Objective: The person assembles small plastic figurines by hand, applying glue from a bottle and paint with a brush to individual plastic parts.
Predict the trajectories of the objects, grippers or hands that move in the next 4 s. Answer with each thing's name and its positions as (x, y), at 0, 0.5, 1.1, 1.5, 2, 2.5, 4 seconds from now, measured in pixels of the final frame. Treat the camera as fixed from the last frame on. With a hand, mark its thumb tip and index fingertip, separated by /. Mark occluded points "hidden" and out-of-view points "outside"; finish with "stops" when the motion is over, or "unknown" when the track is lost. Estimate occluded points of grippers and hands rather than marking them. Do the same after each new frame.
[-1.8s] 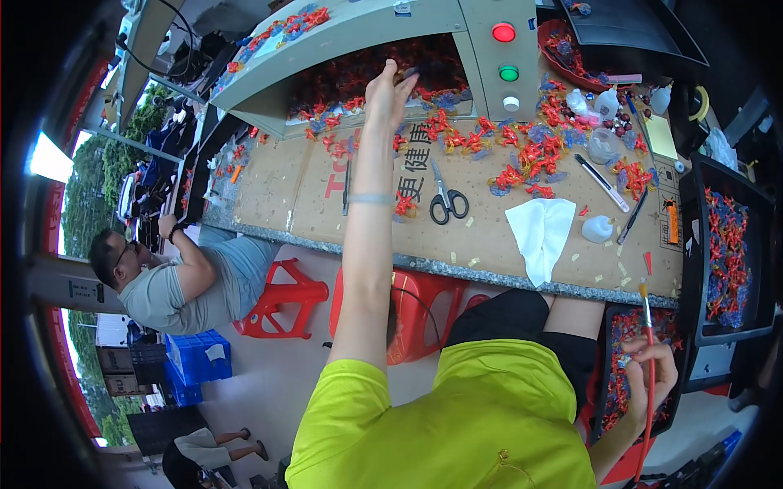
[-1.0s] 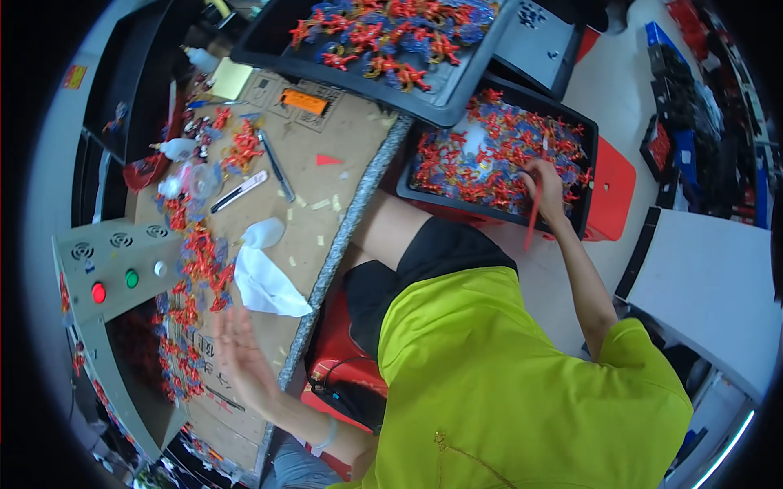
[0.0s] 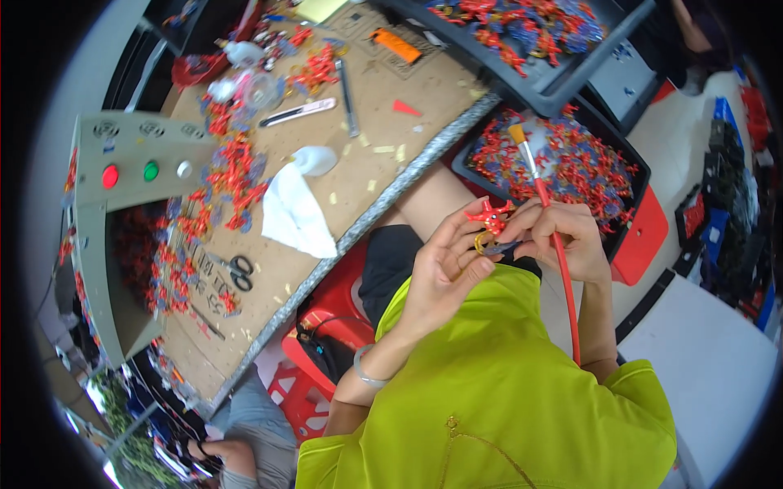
red-handled paintbrush: (557, 238) (506, 173) (474, 283) (490, 246) (500, 225) (467, 196) (477, 177)
red, gold and blue plastic figurine: (492, 227) (392, 222) (382, 225) (390, 229) (390, 233) (377, 232) (374, 247)
left hand: (497, 261)/(483, 201) (394, 248)/(387, 199) (392, 246)/(371, 207) (402, 253)/(375, 214) (395, 255)/(390, 225) (407, 252)/(360, 214) (362, 264)/(372, 247)
right hand: (518, 253)/(550, 248) (512, 186)/(448, 138) (406, 292)/(403, 243) (398, 264)/(402, 231) (416, 243)/(418, 237) (430, 196)/(406, 183) (407, 229)/(399, 238)

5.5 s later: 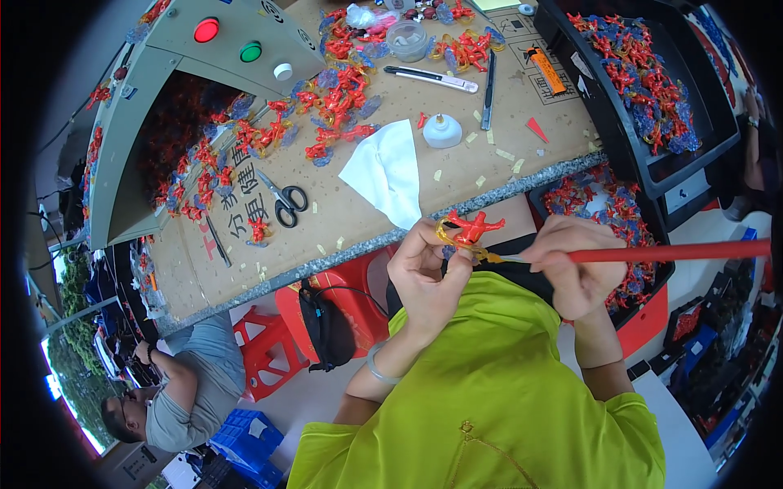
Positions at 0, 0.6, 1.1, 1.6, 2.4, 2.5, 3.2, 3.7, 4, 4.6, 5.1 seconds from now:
red-handled paintbrush: (624, 254) (567, 254) (730, 247) (621, 264) (646, 316) (625, 300) (649, 239) (625, 266) (604, 301) (623, 273) (486, 102)
red, gold and blue plastic figurine: (469, 233) (486, 234) hidden hidden hidden hidden hidden hidden hidden hidden hidden
red, gold and blue plastic figurine: hidden hidden hidden hidden (599, 292) (575, 286) (499, 239) (482, 229) (471, 225) (470, 221) (461, 220)
left hand: (463, 248)/(456, 239) (482, 248)/(477, 236) (530, 244)/(528, 197) (535, 235)/(536, 207) (589, 283)/(594, 259) (577, 286)/(581, 282) (477, 213)/(526, 224) (446, 218)/(499, 201) (432, 218)/(485, 193) (431, 216)/(481, 191) (429, 230)/(462, 181)
right hand: (534, 254)/(532, 245) (509, 236)/(520, 220) (728, 189)/(735, 183) (630, 241)/(636, 247) (610, 294)/(644, 292) (587, 283)/(620, 276) (629, 220)/(586, 175) (544, 271)/(530, 246) (511, 293)/(521, 250) (523, 278)/(513, 242) (517, 137)/(537, 134)

